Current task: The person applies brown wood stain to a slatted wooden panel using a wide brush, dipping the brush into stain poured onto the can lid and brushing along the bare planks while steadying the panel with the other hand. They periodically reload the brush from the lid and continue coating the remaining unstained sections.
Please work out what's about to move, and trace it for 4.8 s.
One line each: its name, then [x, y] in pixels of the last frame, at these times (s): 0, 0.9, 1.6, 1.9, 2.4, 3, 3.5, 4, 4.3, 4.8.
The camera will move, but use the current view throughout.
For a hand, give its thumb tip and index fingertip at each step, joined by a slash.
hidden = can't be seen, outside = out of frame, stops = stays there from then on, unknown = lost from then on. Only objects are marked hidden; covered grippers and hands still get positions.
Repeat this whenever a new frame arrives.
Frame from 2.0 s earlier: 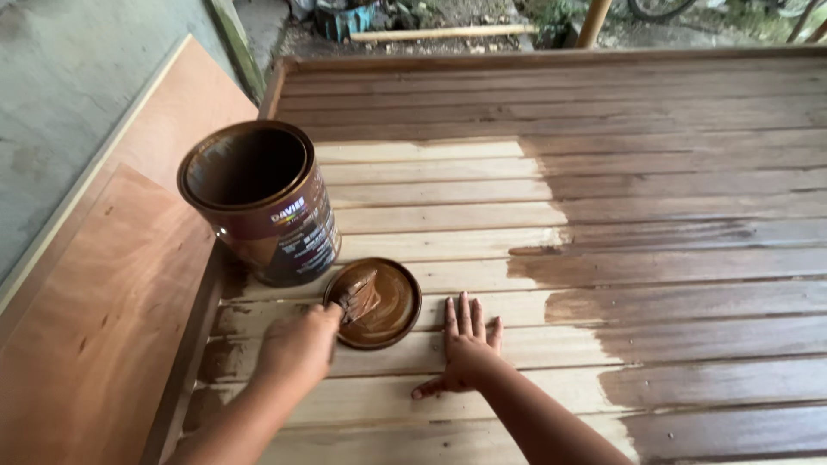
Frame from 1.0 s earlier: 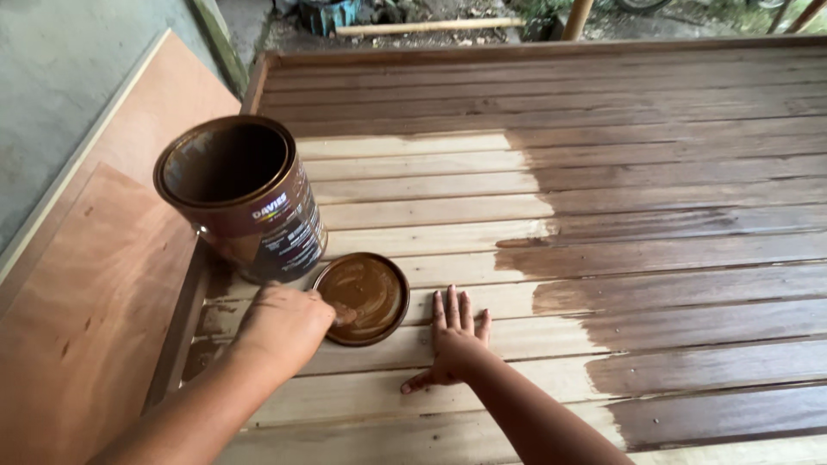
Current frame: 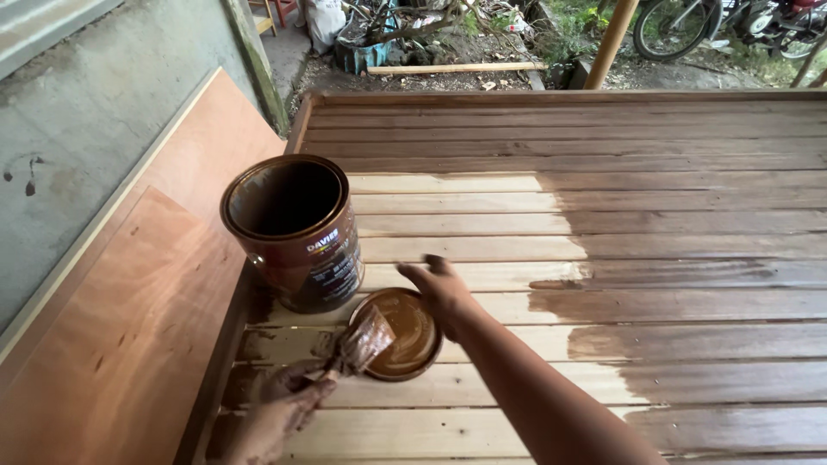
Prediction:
open can of brown wood stain: [296, 235] [363, 250] [585, 244] [693, 277] [726, 292] [730, 303] stops
round can lid: [395, 335] [395, 335] [395, 335] [395, 335] [395, 335] [393, 367] [457, 370] [554, 407] stops
wide paintbrush with orange handle: [351, 353] [382, 377] [450, 357] [536, 336] [573, 323] [367, 314] [437, 320] [642, 277] [774, 303] [749, 308]
left hand: [320, 391]/[324, 367] [370, 404]/[371, 389] [427, 383]/[427, 375] [524, 366]/[519, 359] [563, 353]/[555, 345] [371, 338]/[364, 328] [433, 342]/[430, 330] [620, 304]/[618, 281] [747, 279]/[752, 280] [734, 294]/[734, 287]
right hand: [405, 267]/[427, 265] [388, 267]/[402, 254] [600, 275]/[584, 262] [712, 299]/[688, 288] [757, 299]/[723, 297] [781, 325]/[726, 325] [700, 375]/[719, 390] [719, 372]/[764, 388] [734, 380]/[774, 387] [766, 407]/[796, 410]

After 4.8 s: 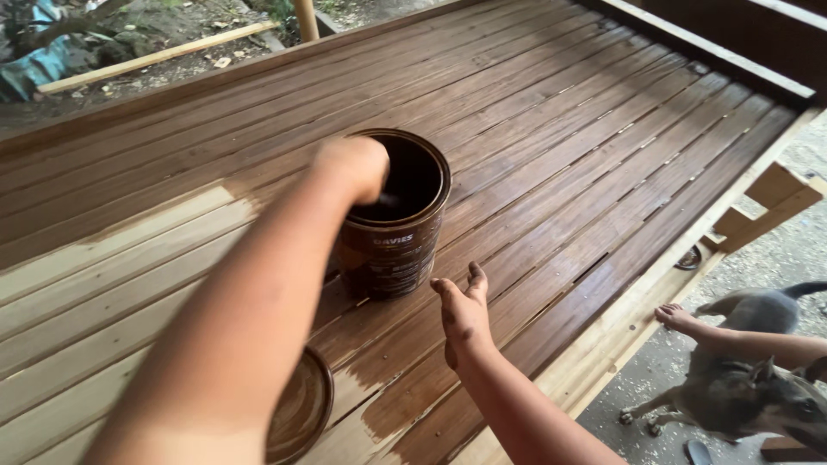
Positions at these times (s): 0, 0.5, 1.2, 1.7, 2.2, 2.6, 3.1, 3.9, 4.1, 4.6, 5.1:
round can lid: [295, 403] [295, 403] [273, 391] [192, 429] [200, 428] stops
wide paintbrush with orange handle: [385, 198] [335, 186] [178, 385] outside outside [53, 438] outside outside outside outside outside
left hand: [362, 191]/[366, 183] [306, 210]/[311, 207] [133, 438]/[149, 414] outside outside [89, 424]/[65, 394] [80, 457]/[84, 425] outside outside outside outside
right hand: [435, 284]/[473, 265] [396, 314]/[425, 285] [323, 341]/[323, 339] [229, 392]/[244, 381] [243, 394]/[230, 355] [241, 400]/[228, 359] [242, 409]/[227, 364] [239, 411]/[224, 366] [237, 414]/[221, 367] [235, 416]/[204, 391] [242, 405]/[216, 367]

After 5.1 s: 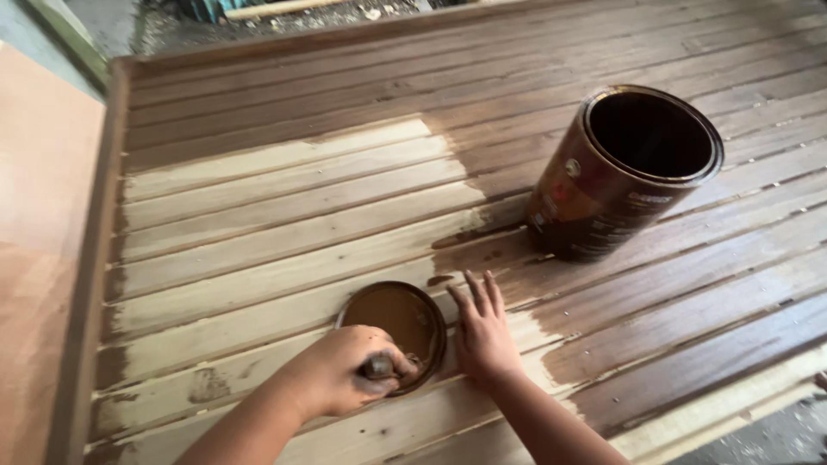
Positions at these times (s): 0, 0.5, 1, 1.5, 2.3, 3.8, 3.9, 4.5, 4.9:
wide paintbrush with orange handle: [388, 367] [256, 267] [182, 171] [382, 123] [101, 174] [132, 150] [165, 156] [261, 135] [135, 139]
left hand: [390, 392]/[409, 375] [245, 264]/[251, 252] [185, 165]/[185, 157] [390, 117]/[383, 118] [108, 178]/[106, 168] [144, 156]/[143, 155] [170, 162]/[169, 160] [266, 126]/[270, 130] [143, 160]/[134, 156]
right hand: [463, 325]/[453, 286] [418, 266]/[424, 233] [375, 216]/[387, 183] [373, 213]/[387, 180] [378, 213]/[389, 180] stops

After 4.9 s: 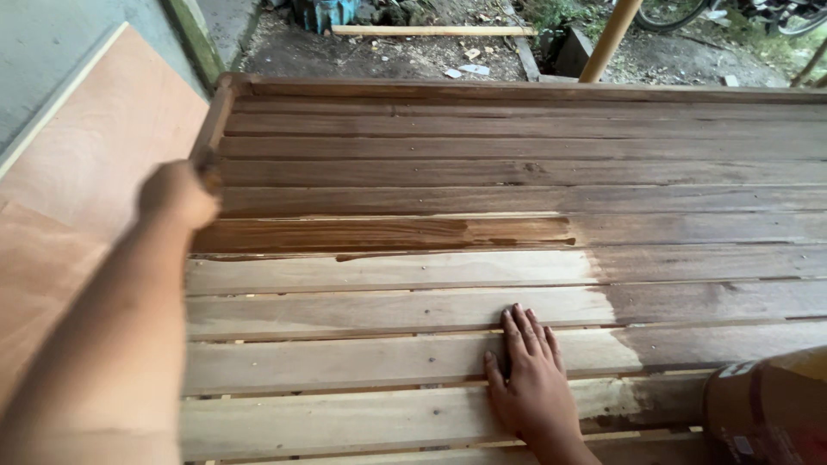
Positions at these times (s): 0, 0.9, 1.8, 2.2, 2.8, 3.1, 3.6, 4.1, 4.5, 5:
wide paintbrush with orange handle: [209, 176] [516, 192] [557, 193] [394, 189] [182, 179] [325, 173] [586, 170] [370, 183] [194, 179] [407, 209]
left hand: [210, 203]/[202, 195] [529, 205]/[536, 196] [567, 196]/[565, 193] [402, 201]/[402, 188] [195, 184]/[184, 179] [311, 192]/[313, 182] [587, 182]/[582, 176] [381, 182]/[377, 173] [206, 182]/[199, 175] [395, 221]/[396, 216]

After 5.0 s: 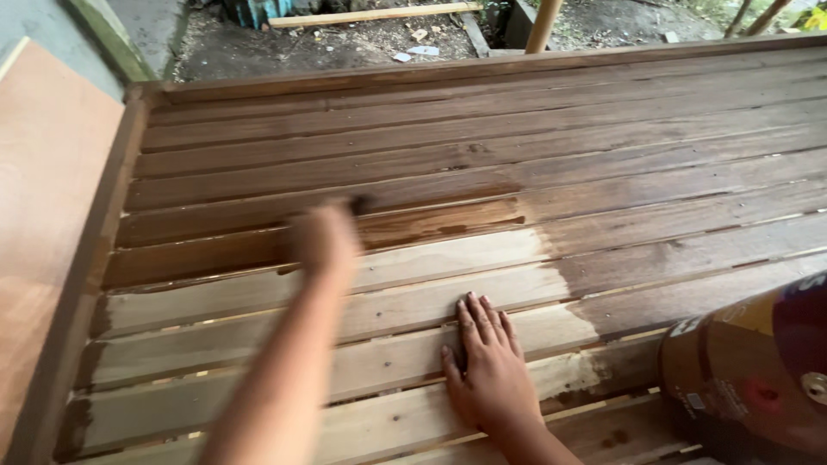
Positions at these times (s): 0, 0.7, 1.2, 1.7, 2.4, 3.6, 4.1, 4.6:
wide paintbrush with orange handle: [351, 209] [332, 218] [393, 206] [484, 206] [48, 265] [285, 226] [230, 225] [584, 197]
left hand: [341, 224]/[342, 218] [351, 215]/[351, 209] [402, 218]/[404, 202] [501, 214]/[498, 207] [69, 266]/[64, 259] [299, 222]/[293, 209] [218, 222]/[221, 226] [575, 207]/[581, 193]
right hand: [447, 349]/[467, 298] [444, 353]/[464, 304] [441, 358]/[461, 304] [443, 358]/[463, 305] [447, 350]/[465, 301] [453, 352]/[469, 302] [454, 353]/[471, 304] [455, 374]/[466, 321]

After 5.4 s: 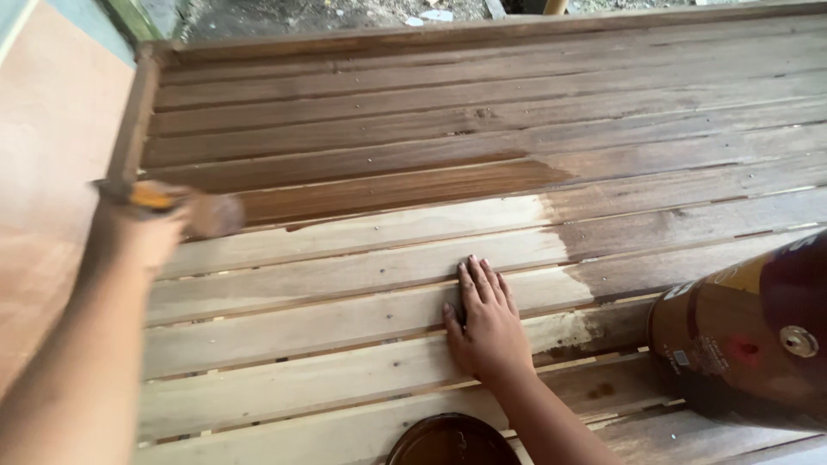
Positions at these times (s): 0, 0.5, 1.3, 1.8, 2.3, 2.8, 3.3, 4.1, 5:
wide paintbrush with orange handle: [174, 205] [332, 208] [167, 251] outside outside [236, 281] [505, 209] [375, 208] [300, 227]
left hand: [191, 208]/[186, 197] [320, 214]/[324, 205] [196, 241]/[186, 238] outside outside [255, 288]/[247, 271] [495, 218]/[503, 205] [391, 210]/[385, 194] [311, 242]/[312, 224]
right hand: [449, 307]/[466, 262] [463, 334]/[478, 288] [483, 350]/[483, 303] [540, 408]/[524, 364] [558, 405]/[545, 360] [467, 311]/[490, 263] [458, 318]/[486, 266] [452, 314]/[499, 267] [451, 316]/[498, 268]

